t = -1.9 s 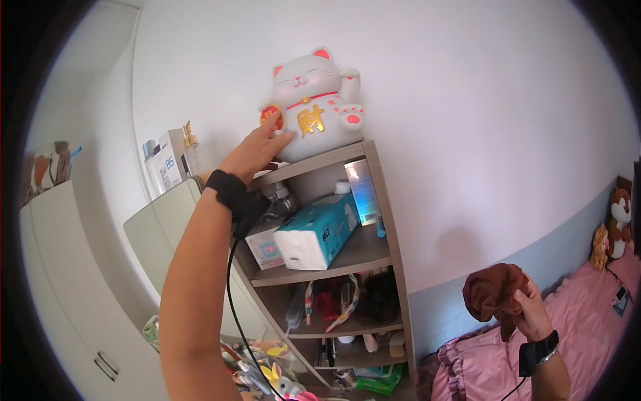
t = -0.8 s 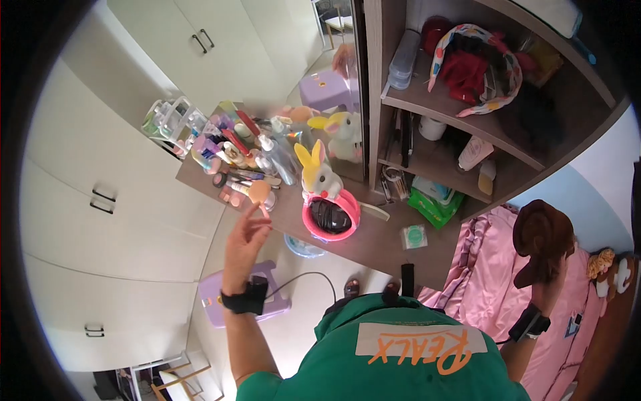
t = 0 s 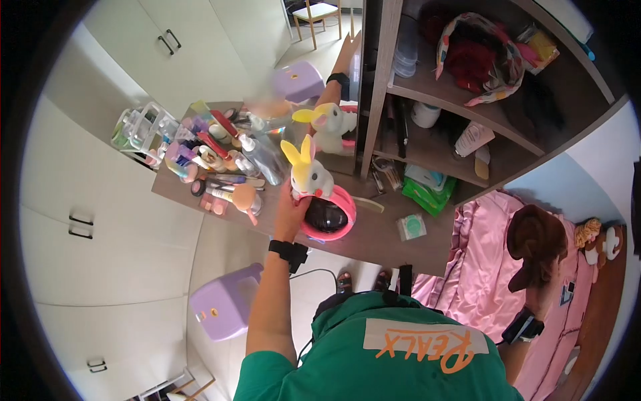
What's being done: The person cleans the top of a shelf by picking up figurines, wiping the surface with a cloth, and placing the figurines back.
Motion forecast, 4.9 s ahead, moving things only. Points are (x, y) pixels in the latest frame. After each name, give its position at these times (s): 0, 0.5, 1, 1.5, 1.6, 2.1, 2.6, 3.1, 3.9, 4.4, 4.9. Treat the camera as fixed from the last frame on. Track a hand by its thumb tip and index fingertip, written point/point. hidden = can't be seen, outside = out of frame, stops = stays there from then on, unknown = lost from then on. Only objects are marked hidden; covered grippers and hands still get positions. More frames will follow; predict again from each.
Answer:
brown cloth: (536, 244) (533, 251) (524, 249) (523, 246) (520, 241) (511, 229) (405, 215) (336, 221) (346, 234) (355, 246) (355, 246)
rabbit figurine with pink basket: (319, 192) (319, 192) (326, 191) (317, 197) (307, 195) (296, 193) (269, 198) (239, 208) (329, 189) (356, 183) (356, 152)
black wired computer mouse: (325, 216) (325, 216) (325, 216) (322, 228) (316, 220) (302, 220) (276, 235) (257, 244) (314, 214) (342, 214) (366, 193)
left hand: (310, 195)/(298, 173) (296, 204)/(285, 190) (307, 194)/(321, 191) (287, 196)/(307, 196) (278, 194)/(296, 193) (277, 197)/(280, 195) (232, 211)/(244, 203) (209, 226)/(223, 217) (342, 203)/(337, 189) (395, 218)/(367, 179) (327, 235)/(327, 178)
right hand: (556, 257)/(552, 239) (553, 268)/(551, 250) (544, 263)/(542, 247) (544, 259)/(541, 245) (542, 253)/(539, 238) (535, 239)/(530, 224) (416, 233)/(412, 192) (342, 240)/(327, 235) (356, 224)/(360, 200) (383, 206)/(396, 185) (393, 171)/(408, 156)

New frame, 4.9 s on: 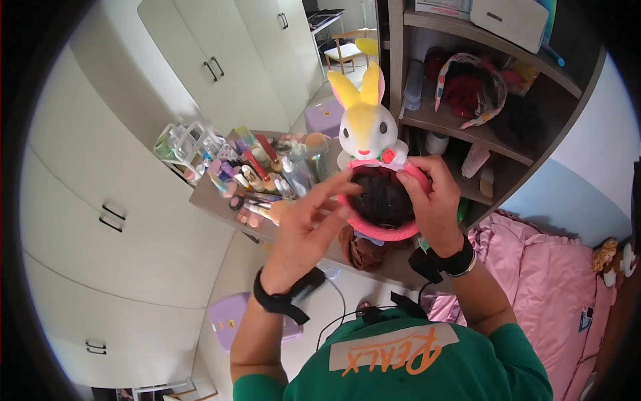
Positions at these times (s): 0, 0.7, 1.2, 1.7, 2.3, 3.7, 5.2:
rabbit figurine with pink basket: (374, 160) (353, 145) (358, 141) (371, 149) (378, 153) (335, 187) (312, 241)
black wired computer mouse: (382, 197) (379, 189) (381, 188) (393, 199) (333, 202) (235, 271) (200, 305)
left hand: (349, 218)/(352, 176) (365, 215)/(374, 162) (366, 211)/(368, 168) (366, 221)/(379, 190) (319, 233)/(290, 202) (242, 295)/(216, 261) (205, 319)/(201, 302)
right hand: (401, 176)/(412, 164) (386, 155)/(394, 143) (390, 152)/(398, 139) (403, 161)/(413, 149) (408, 168)/(420, 156) (373, 196)/(385, 176) (336, 247)/(340, 229)

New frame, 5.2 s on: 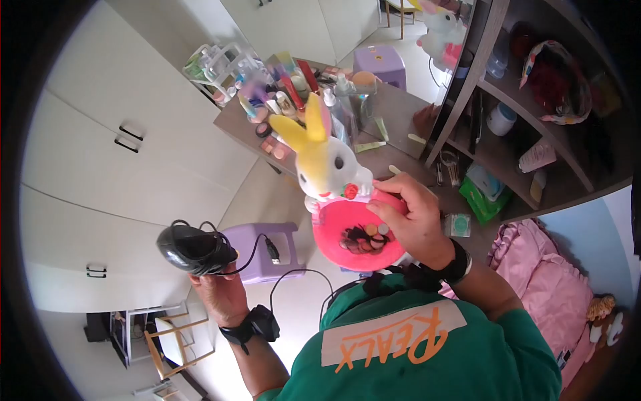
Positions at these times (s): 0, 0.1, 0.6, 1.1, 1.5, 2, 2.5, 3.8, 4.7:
rabbit figurine with pink basket: (343, 195) (337, 200) (356, 193) (373, 182) (372, 185) (363, 190) (360, 189) hidden hidden
black wired computer mouse: (194, 249) (183, 260) (282, 253) (347, 220) (344, 225) (348, 229) (360, 223) hidden hidden
left hand: (197, 268)/(196, 245) (194, 268)/(188, 245) (259, 239)/(254, 218) (334, 245)/(312, 206) (330, 252)/(311, 215) (324, 253)/(312, 219) (342, 240)/(342, 205) (296, 200)/(300, 174) (422, 274)/(434, 266)
right hand: (371, 209)/(380, 189) (365, 212)/(375, 192) (383, 210)/(396, 192) (402, 204)/(413, 186) (399, 205)/(413, 186) (393, 211)/(405, 191) (389, 207)/(401, 188) unknown

